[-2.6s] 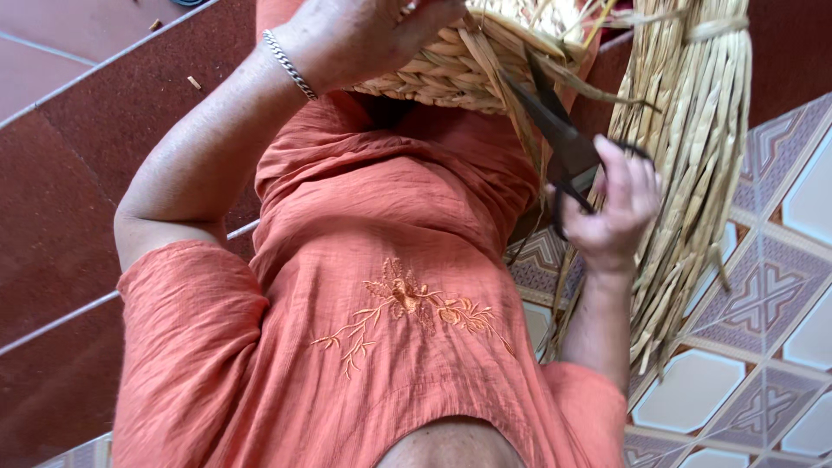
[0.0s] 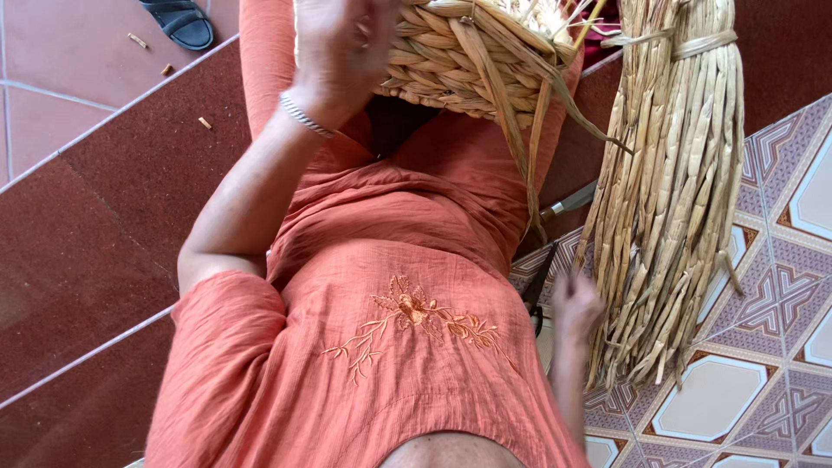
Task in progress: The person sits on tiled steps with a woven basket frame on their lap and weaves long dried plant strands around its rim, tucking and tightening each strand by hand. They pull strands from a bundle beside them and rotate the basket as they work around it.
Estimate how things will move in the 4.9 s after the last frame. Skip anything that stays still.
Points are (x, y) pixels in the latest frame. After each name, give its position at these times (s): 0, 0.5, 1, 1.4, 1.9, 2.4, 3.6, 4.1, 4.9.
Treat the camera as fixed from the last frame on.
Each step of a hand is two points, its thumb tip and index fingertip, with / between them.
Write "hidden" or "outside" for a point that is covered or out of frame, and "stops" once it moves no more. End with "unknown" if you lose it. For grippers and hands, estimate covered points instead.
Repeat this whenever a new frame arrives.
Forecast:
black scissors: (536, 289) (554, 301) stops
long dried plant strand: (572, 107) (576, 96) (607, 131) (580, 122) (695, 70) outside (734, 60) (569, 114) (633, 136)
brownish dried plant strand: (510, 130) (512, 125) (514, 121) (516, 117) (554, 102) (534, 86) (567, 122) (564, 167) hidden
right hand: (561, 277)/(559, 286) (566, 96)/(577, 94) (574, 109)/(589, 108) (513, 130)/(534, 119) (620, 68)/(614, 71) (550, 32)/(547, 20) (571, 25)/(598, 30) (567, 62)/(574, 86) (589, 118)/(595, 109)

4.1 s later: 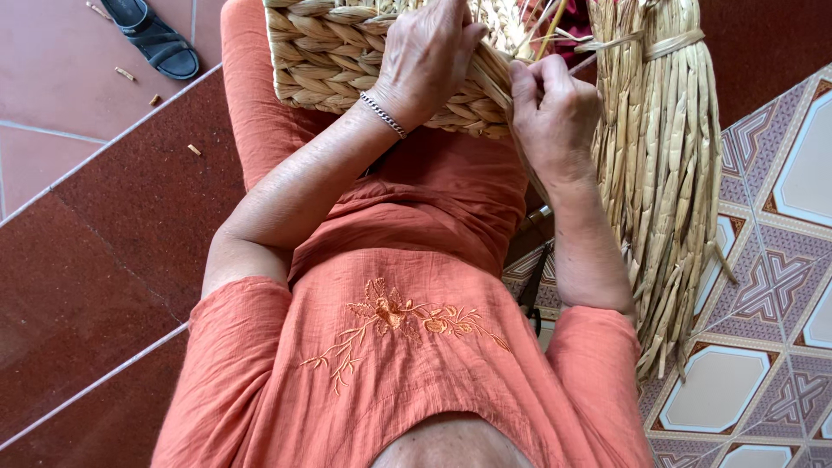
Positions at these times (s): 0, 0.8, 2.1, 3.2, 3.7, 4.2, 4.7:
long dried plant strand: (526, 110) (586, 127) (599, 66) (635, 155) (615, 186) (630, 197) hidden
brownish dried plant strand: (526, 162) hidden (515, 174) (499, 166) (498, 166) (514, 84) (569, 116)
left hand: (482, 22)/(466, 1) (488, 53)/(510, 12) (489, 47)/(510, 5) (500, 51)/(496, 45) (496, 46)/(483, 47) (511, 17)/(500, 18) (496, 44)/(475, 24)
right hand: (518, 60)/(529, 83) (543, 113)/(548, 103) (509, 57)/(519, 41) (583, 50)/outside (519, 63)/(543, 72) (518, 81)/(528, 92) (558, 99)/(557, 102)

